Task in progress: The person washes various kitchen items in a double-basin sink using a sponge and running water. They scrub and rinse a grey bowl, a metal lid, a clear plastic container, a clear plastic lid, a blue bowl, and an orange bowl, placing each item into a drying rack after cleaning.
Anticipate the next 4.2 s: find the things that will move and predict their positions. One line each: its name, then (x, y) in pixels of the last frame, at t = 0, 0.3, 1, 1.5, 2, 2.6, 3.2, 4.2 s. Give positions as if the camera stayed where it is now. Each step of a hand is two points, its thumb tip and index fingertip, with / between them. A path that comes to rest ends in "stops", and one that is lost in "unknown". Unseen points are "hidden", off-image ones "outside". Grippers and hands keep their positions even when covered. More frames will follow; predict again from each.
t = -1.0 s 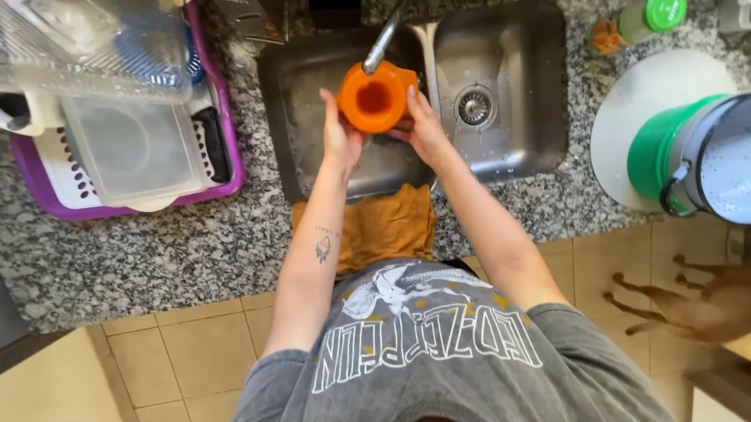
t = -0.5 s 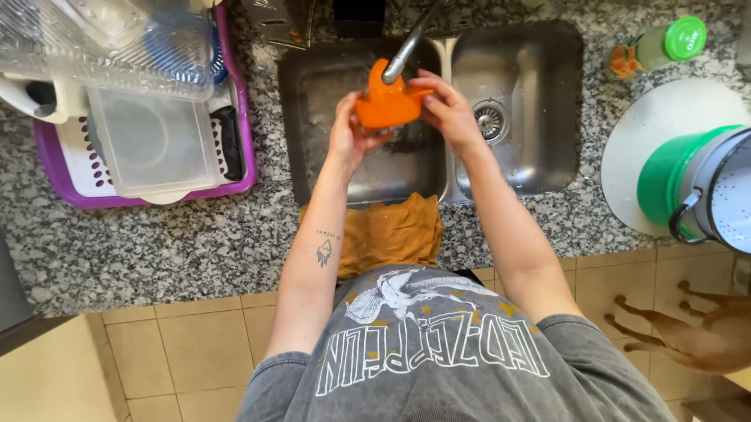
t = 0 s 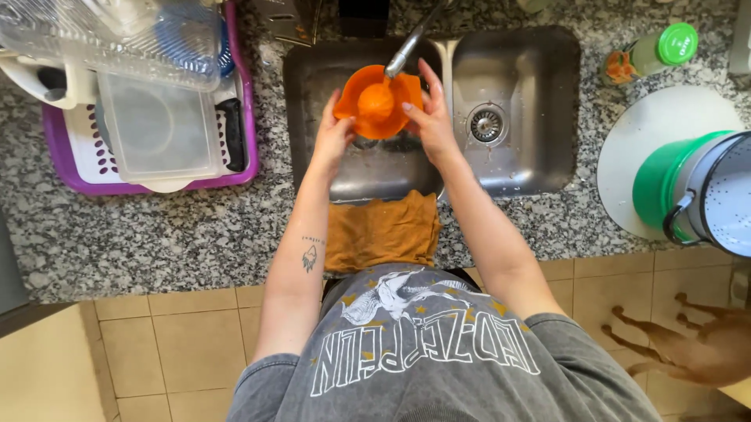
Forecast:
orange plastic citrus juicer: (377, 102) (406, 104) (377, 137) (299, 147) (189, 160) outside (197, 46) (197, 46)
clear ribbed plastic container: (117, 38) (117, 38) (117, 38) (117, 38) outside outside outside (126, 26)
left hand: (357, 118)/(344, 93) (380, 122)/(363, 100) (379, 189)/(385, 181) (248, 200)/(245, 188) (85, 209)/(80, 190) (50, 34)/(56, 13) (48, 44)/(31, 20) (79, 111)/(5, 64)
right hand: (404, 107)/(421, 68) (423, 116)/(428, 96) (389, 159)/(382, 160) (286, 143)/(289, 123) (122, 58)/(116, 9) (149, 59)/(178, 20) (92, 77)/(94, 19) (151, 111)/(178, 43)

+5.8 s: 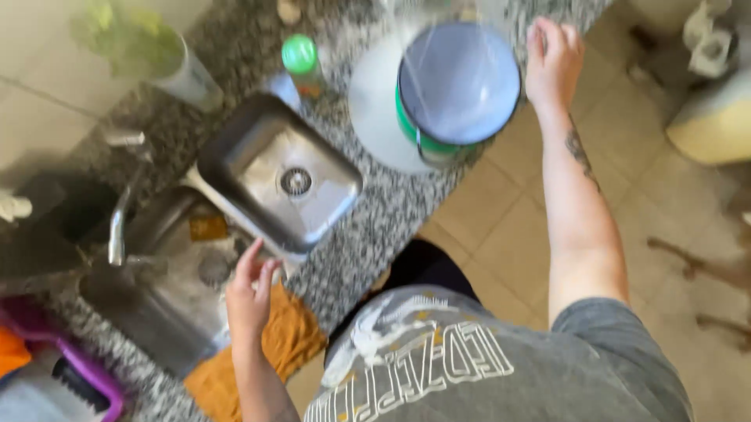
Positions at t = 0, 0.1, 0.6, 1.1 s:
left hand: (271, 263)/(261, 238) (280, 251)/(268, 227) (350, 199)/(336, 186) (306, 193)/(285, 187)
right hand: (536, 27)/(538, 17) outside outside outside

